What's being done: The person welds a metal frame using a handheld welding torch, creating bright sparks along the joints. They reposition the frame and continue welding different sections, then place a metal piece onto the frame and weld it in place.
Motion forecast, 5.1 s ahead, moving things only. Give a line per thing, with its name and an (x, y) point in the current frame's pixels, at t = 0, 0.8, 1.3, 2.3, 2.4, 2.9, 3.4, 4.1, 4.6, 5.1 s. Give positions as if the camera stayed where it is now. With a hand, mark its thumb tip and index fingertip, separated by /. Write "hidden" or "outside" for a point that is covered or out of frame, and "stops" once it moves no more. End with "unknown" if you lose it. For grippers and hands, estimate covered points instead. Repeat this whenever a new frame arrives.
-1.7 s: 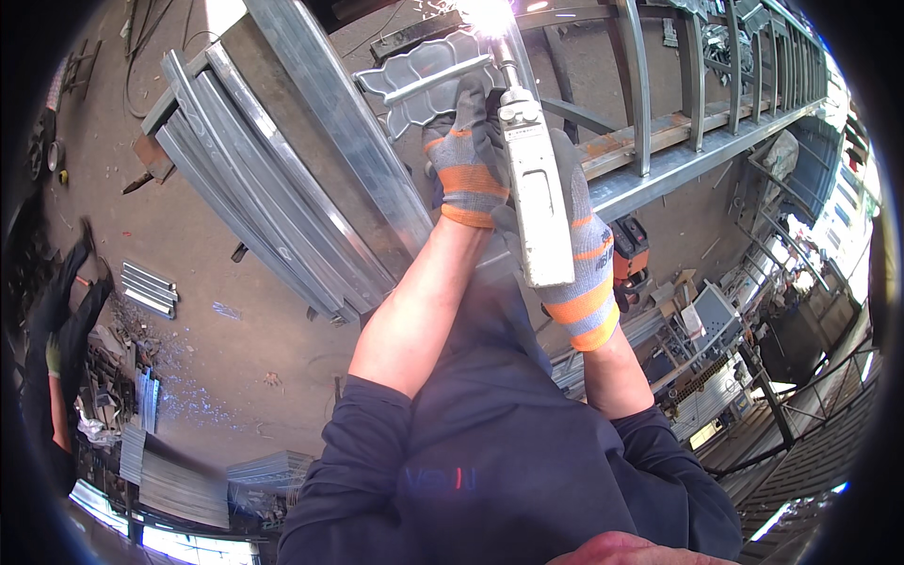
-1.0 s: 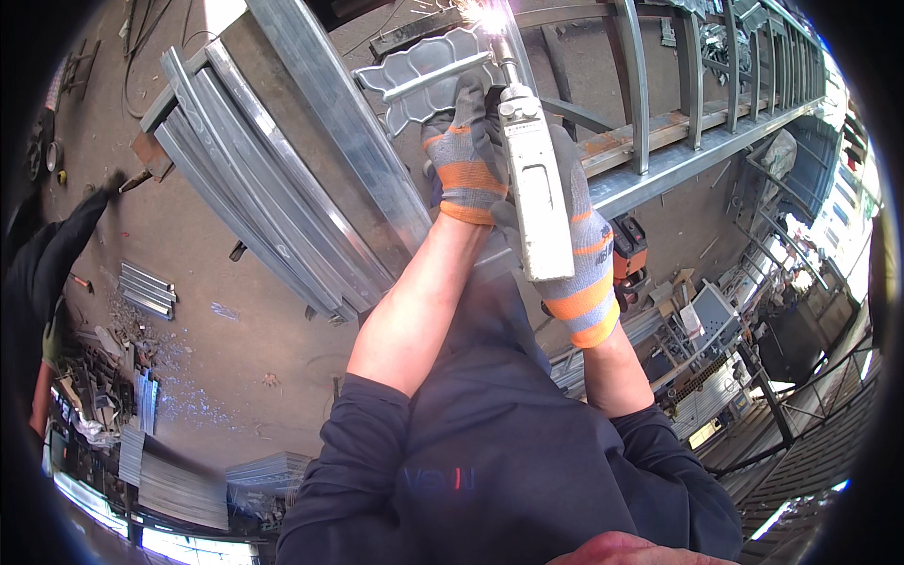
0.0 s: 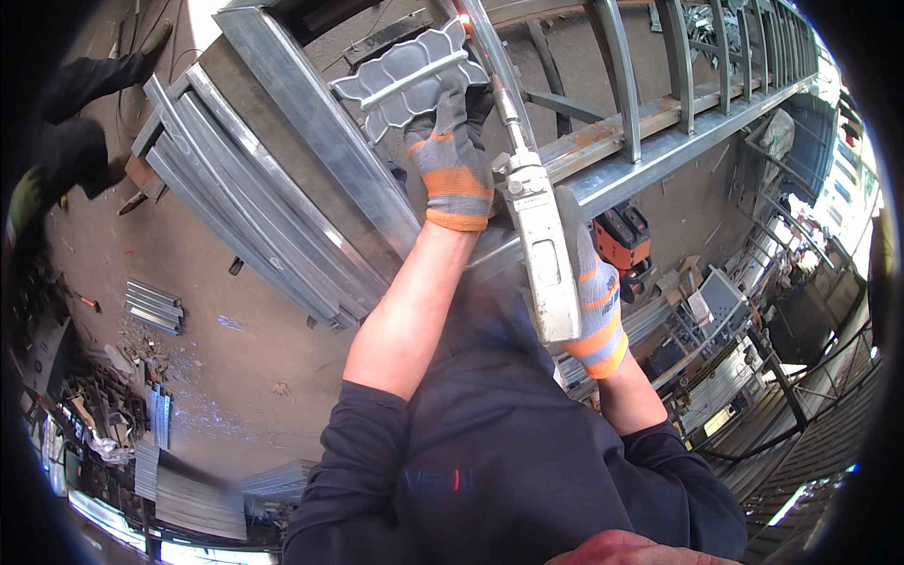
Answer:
white handheld welding torch: (541, 233) (533, 232) (531, 231) (531, 231) (531, 232) (531, 245) (497, 211) (471, 196) (462, 203) (457, 214)
left hand: (449, 91)/(441, 86) (434, 90)/(433, 82) (433, 94)/(435, 85) (435, 90)/(447, 88) (435, 89)/(448, 86) (429, 93)/(440, 90) (411, 147)/(429, 122) (418, 199)/(424, 158) (388, 186)/(427, 130) (399, 177)/(423, 115)
right hand: (527, 290)/(537, 239) (532, 283)/(545, 224) (528, 282)/(541, 221) (527, 278)/(528, 237) (527, 278)/(529, 234) (521, 293)/(539, 237) (509, 272)/(500, 189) (493, 250)/(476, 176) (478, 261)/(461, 165) (487, 265)/(469, 177)

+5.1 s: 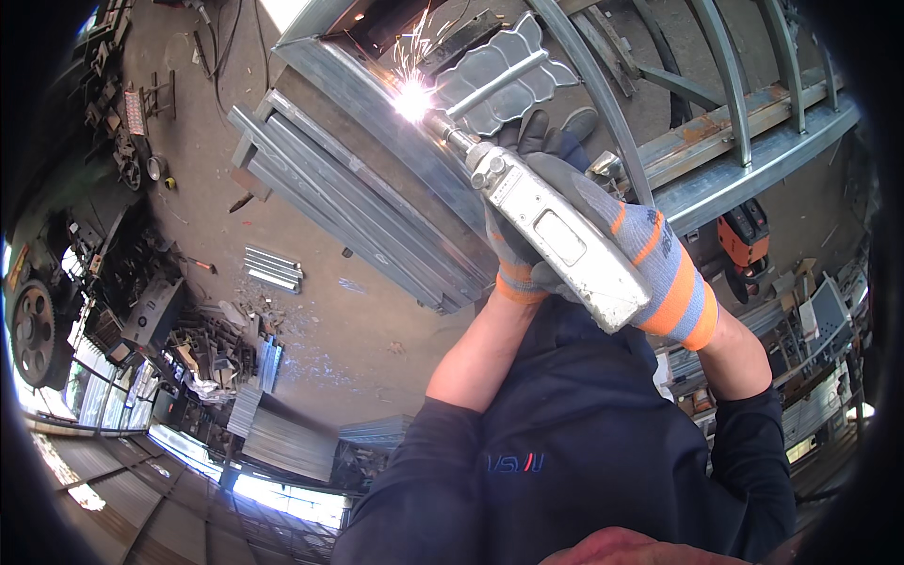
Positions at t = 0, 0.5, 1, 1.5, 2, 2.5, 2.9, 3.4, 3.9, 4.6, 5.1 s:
white handheld welding torch: (548, 226) (545, 229) (555, 242) (605, 258) (600, 241) (608, 244) (608, 247) (608, 248) (616, 253) (792, 269) (840, 257)
left hand: (488, 190)/(515, 116) (495, 184)/(515, 117) (492, 190)/(524, 130) (531, 231)/(558, 186) (532, 220)/(554, 182) (537, 226)/(553, 185) (543, 236)/(553, 186) (540, 238)/(550, 186) (549, 244)/(555, 189) (743, 18)/outside unknown
right hand: (576, 280)/(560, 188) (563, 281)/(546, 179) (576, 291)/(564, 205) (611, 317)/(598, 225) (616, 299)/(603, 224) (609, 295)/(594, 208) (611, 306)/(597, 213) (604, 311)/(592, 217) (616, 314)/(607, 220) (776, 304)/(793, 257) (825, 282)/(841, 252)

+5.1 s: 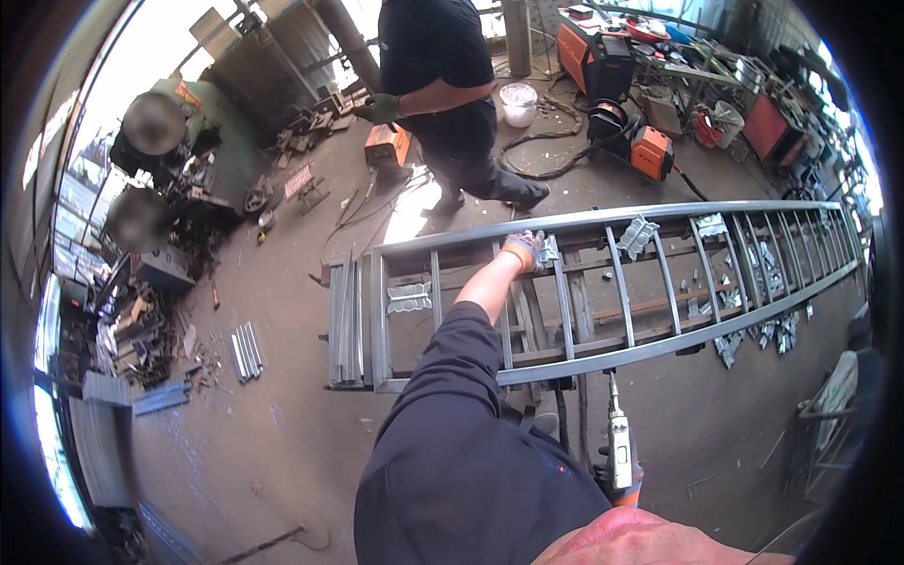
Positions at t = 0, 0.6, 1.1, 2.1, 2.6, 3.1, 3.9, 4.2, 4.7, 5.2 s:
white handheld welding torch: (619, 442) (647, 391) (655, 374) (666, 381) (665, 328) (620, 344) (585, 328) (583, 322) (581, 329) (610, 317)
butterfly-shaped metal plate: (544, 250) (542, 294) (554, 302) (558, 302) (551, 297) (545, 294) (537, 289) (536, 294) (537, 293) (550, 292)
left hand: (540, 266)/(538, 232) (539, 292)/(543, 292) (540, 291)/(550, 293) (546, 297)/(558, 291) (542, 298)/(549, 292) (542, 304)/(546, 301) (546, 304)/(549, 310) (546, 314)/(547, 317) (538, 320)/(541, 328) (555, 301)/(556, 304)
right hand: (601, 465)/(619, 438) (635, 402)/(645, 382) (646, 395)/(655, 363) (648, 398)/(669, 357) (660, 360)/(664, 330) (617, 364)/(616, 329) (576, 352)/(576, 324) (570, 340)/(576, 322) (576, 350)/(571, 329) (613, 327)/(599, 329)

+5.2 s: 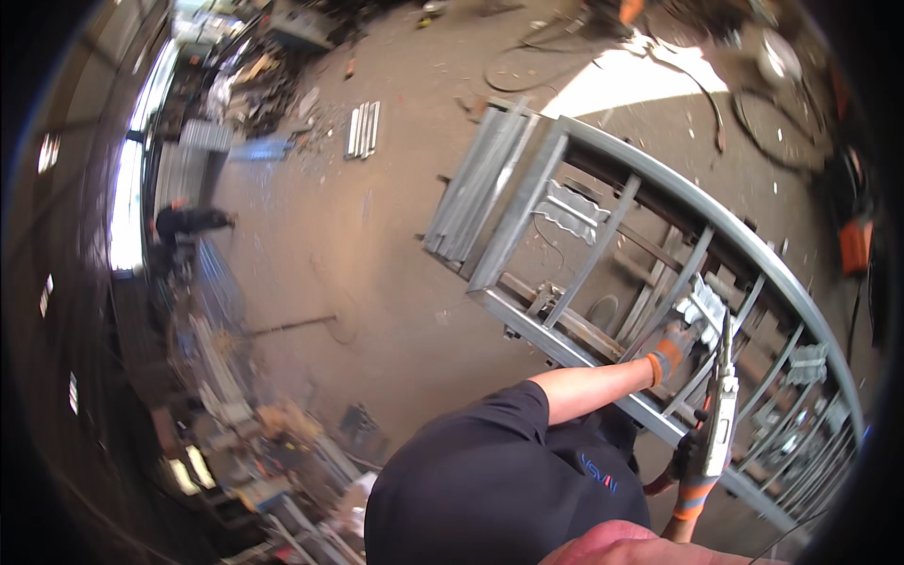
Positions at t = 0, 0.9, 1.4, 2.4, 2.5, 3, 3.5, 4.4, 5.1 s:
white handheld welding torch: (722, 417) (681, 505) (663, 519) (657, 492) (656, 491) (661, 535) (678, 439) (699, 399) (700, 374)
butterfly-shaped metal plate: (705, 311) (640, 361) (714, 362) (700, 337) (700, 336) (695, 318) (694, 303) (688, 300) (686, 304)
left hand: (701, 323)/(698, 320) (641, 360)/(647, 360) (706, 368)/(711, 362) (701, 346)/(707, 333) (701, 346)/(709, 331) (691, 328)/(693, 322) (685, 309)/(687, 318) (666, 319)/(673, 326) (659, 321)/(676, 326)
right hand: (714, 432)/(705, 412) (656, 520)/(700, 490) (641, 519)/(687, 509) (641, 501)/(672, 481) (641, 502)/(668, 484) (654, 536)/(661, 511) (661, 453)/(677, 427) (675, 417)/(697, 390) (674, 389)/(693, 366)

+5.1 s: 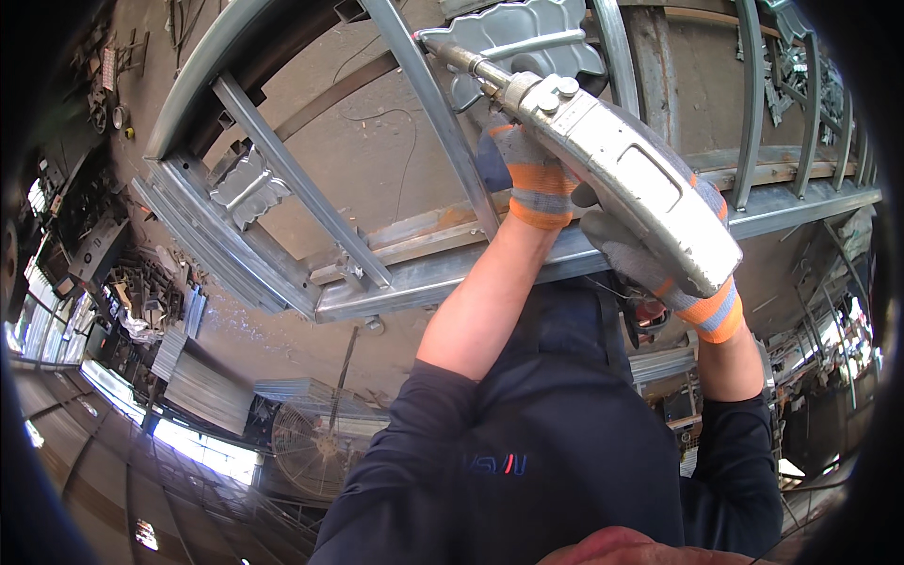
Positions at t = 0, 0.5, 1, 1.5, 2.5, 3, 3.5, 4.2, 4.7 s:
white handheld welding torch: (624, 169) (621, 163) (629, 172) (627, 169) (595, 183) (597, 187) (590, 189) (621, 227) (621, 246)
left hand: (503, 112)/(532, 91) (511, 109)/(535, 94) (516, 115)/(547, 103) (516, 113)/(541, 101) (498, 127)/(533, 101) (498, 129)/(535, 100) (502, 130)/(543, 102) (508, 128)/(546, 102) (527, 136)/(562, 113)
right hand: (596, 238)/(598, 170) (597, 236)/(600, 159) (604, 238)/(606, 163) (615, 245)/(610, 171) (588, 274)/(583, 198) (591, 276)/(586, 206) (586, 274)/(578, 200) (605, 287)/(605, 225) (612, 306)/(607, 248)

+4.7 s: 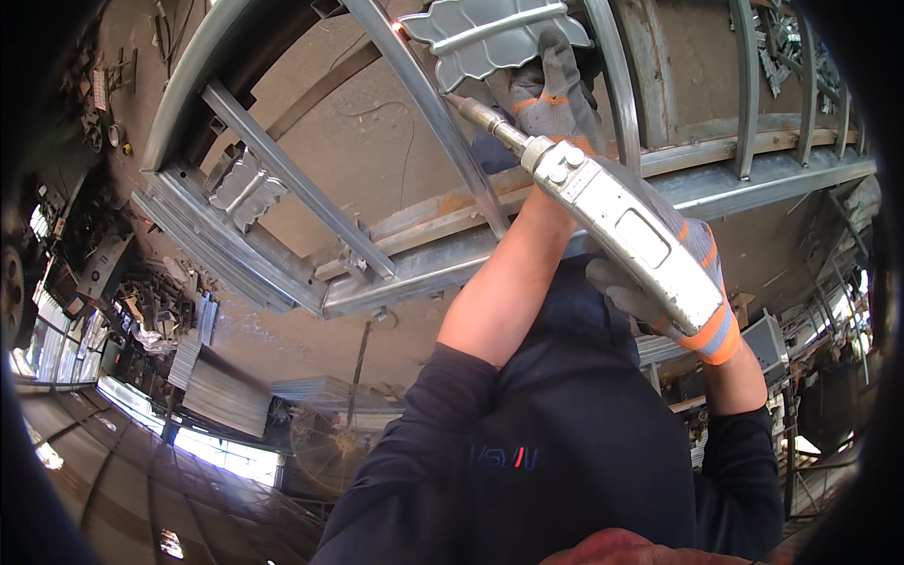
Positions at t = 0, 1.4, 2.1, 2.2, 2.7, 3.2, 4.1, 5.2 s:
white handheld welding torch: (621, 222) (611, 210) (607, 219) (607, 219) (607, 221) (603, 219) (645, 182) (603, 159)
butterfly-shaped metal plate: (494, 31) (491, 28) (490, 28) (490, 29) (490, 30) (488, 30) (519, 36) (515, 41)
left hand: (520, 118)/(555, 92) (533, 108)/(556, 86) (540, 102)/(556, 81) (541, 100)/(555, 80) (545, 87)/(557, 69) (552, 80)/(559, 64) (588, 50)/(590, 52) (594, 60)/(597, 88)
right hand: (617, 284)/(608, 225) (608, 277)/(599, 212) (601, 280)/(594, 214) (602, 281)/(597, 217) (604, 283)/(596, 219) (603, 287)/(592, 220) (625, 232)/(640, 187) (576, 219)/(589, 187)

